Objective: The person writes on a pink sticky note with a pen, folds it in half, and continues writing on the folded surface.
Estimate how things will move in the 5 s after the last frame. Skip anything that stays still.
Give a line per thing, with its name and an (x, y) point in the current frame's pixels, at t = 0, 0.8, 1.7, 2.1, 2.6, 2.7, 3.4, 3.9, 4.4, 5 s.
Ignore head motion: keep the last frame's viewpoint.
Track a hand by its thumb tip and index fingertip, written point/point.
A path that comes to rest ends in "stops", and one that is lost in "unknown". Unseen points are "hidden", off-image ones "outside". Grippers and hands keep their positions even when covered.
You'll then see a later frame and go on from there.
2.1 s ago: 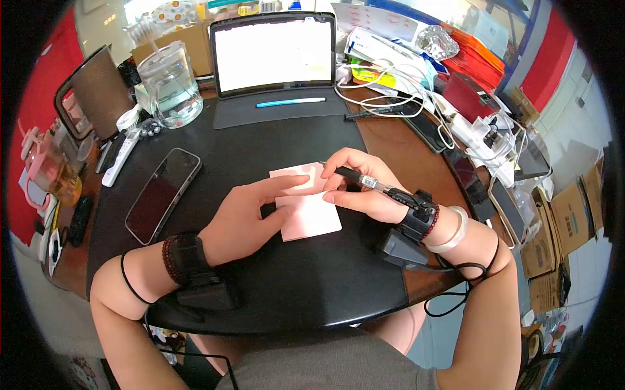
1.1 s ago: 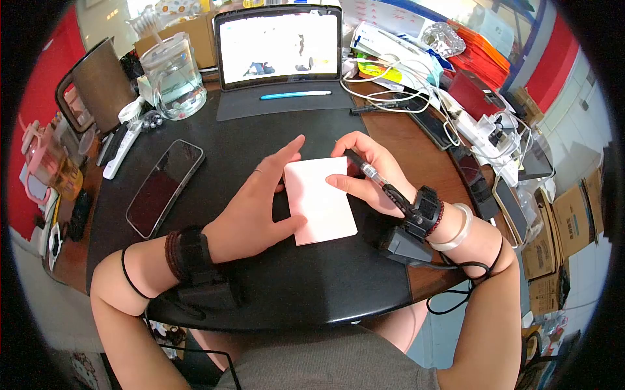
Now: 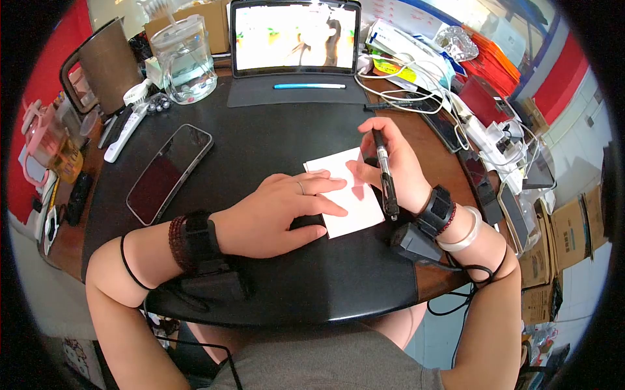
pink note paper: (345, 192) (345, 196) (350, 201) (349, 207) (347, 203) stops
black and clear pen: (384, 166) (407, 161) (407, 164) (395, 190) (401, 177) (404, 178) (396, 175) (402, 172) (398, 180) (389, 184)
left hand: (317, 232)/(341, 213) (317, 241)/(345, 218) (317, 253)/(346, 226) (313, 259)/(347, 234) (315, 259)/(349, 232) (315, 258)/(349, 232) (313, 255)/(349, 231) (311, 254)/(348, 232) (311, 254)/(347, 234) (306, 261)/(341, 239)
right hand: (352, 165)/(361, 137) (362, 148)/(353, 154) (362, 147)/(350, 157) (350, 190)/(351, 180) (345, 178)/(363, 189) (345, 184)/(369, 189) (341, 189)/(365, 193) (359, 172)/(368, 185) (344, 194)/(371, 194) (341, 195)/(361, 193)

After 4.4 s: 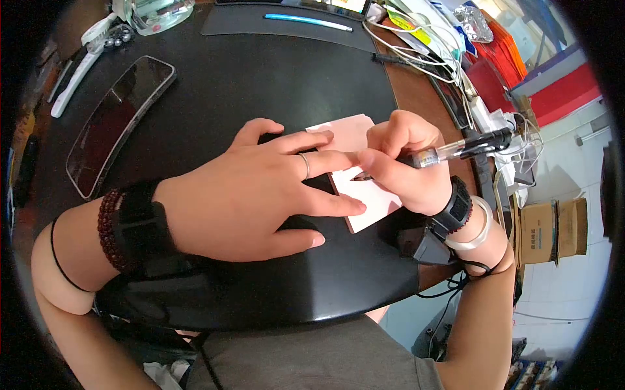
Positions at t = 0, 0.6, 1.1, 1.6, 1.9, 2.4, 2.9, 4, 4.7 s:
black and clear pen: (435, 155) (423, 158) (417, 162) (421, 159) (424, 157) (421, 158) (424, 155) (423, 157) (434, 157)
left hand: (306, 239)/(356, 214) (296, 246)/(345, 219) (286, 242)/(329, 215) (296, 242)/(344, 220) (296, 244)/(345, 219) (297, 244)/(344, 219) (298, 244)/(344, 219) (297, 244)/(345, 219) (308, 248)/(350, 219)
right hand: (359, 160)/(395, 166) (352, 160)/(381, 162) (348, 165)/(382, 169) unknown

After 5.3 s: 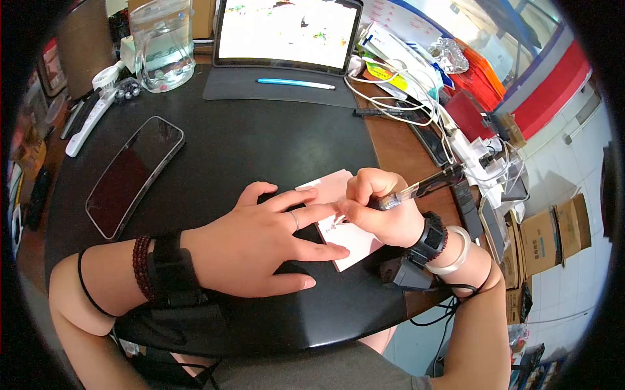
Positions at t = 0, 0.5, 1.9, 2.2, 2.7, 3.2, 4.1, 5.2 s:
left hand: (305, 283)/(344, 257) (304, 283)/(343, 257) (302, 279)/(340, 255) (296, 279)/(334, 257) (292, 279)/(332, 257) (293, 280)/(333, 258) (295, 280)/(329, 254) unknown

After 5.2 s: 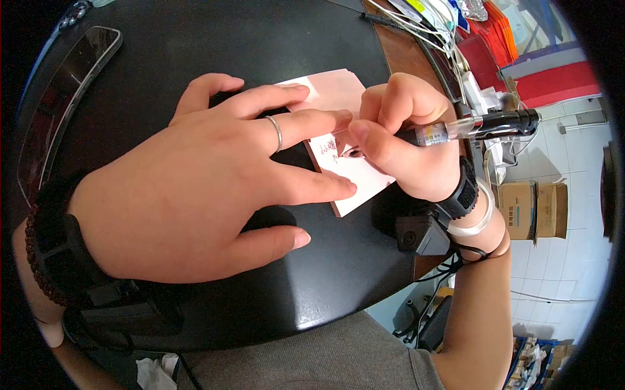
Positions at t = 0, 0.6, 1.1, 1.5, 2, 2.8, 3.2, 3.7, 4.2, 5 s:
black and clear pen: (439, 132) (441, 131) (443, 130) (443, 131) (445, 131) (446, 128) (447, 125) stops

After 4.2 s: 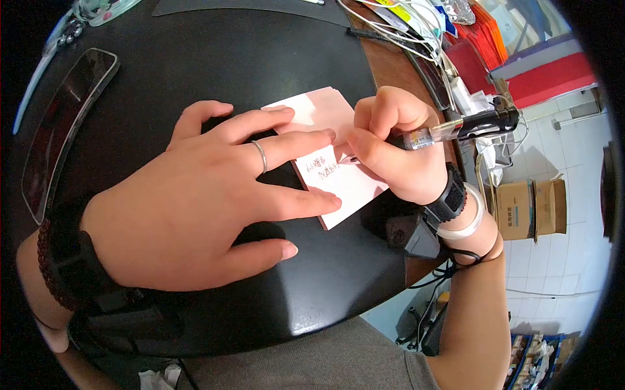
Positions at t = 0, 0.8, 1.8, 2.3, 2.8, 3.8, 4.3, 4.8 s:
black and clear pen: (428, 136) (428, 133) (431, 132) (432, 128) (440, 128) (423, 146) stops
right hand: (344, 142)/(383, 148) (347, 140)/(383, 145) (350, 139)/(387, 143) (356, 134)/(391, 138) (359, 124)/(388, 133) (337, 152)/(374, 155) stops

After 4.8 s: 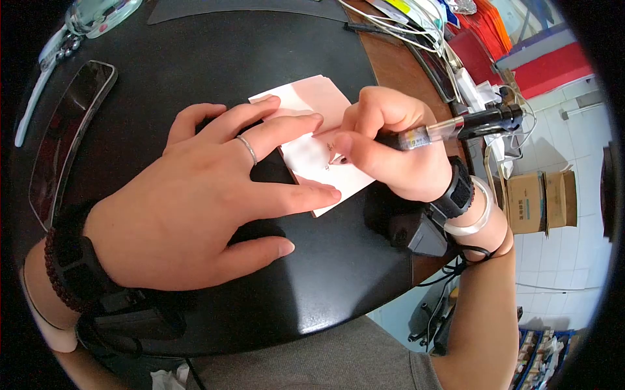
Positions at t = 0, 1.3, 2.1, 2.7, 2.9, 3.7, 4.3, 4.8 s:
black and clear pen: (425, 135) (427, 132) (433, 126) (429, 126) (430, 127) (439, 123) (427, 120) (426, 120)
right hand: (338, 147)/(371, 150) (341, 141)/(376, 145) (346, 136)/(378, 141) (345, 134)/(381, 140) (345, 133)/(383, 140) (371, 97)/(370, 125) (332, 128)/(371, 136) (335, 130)/(374, 135)

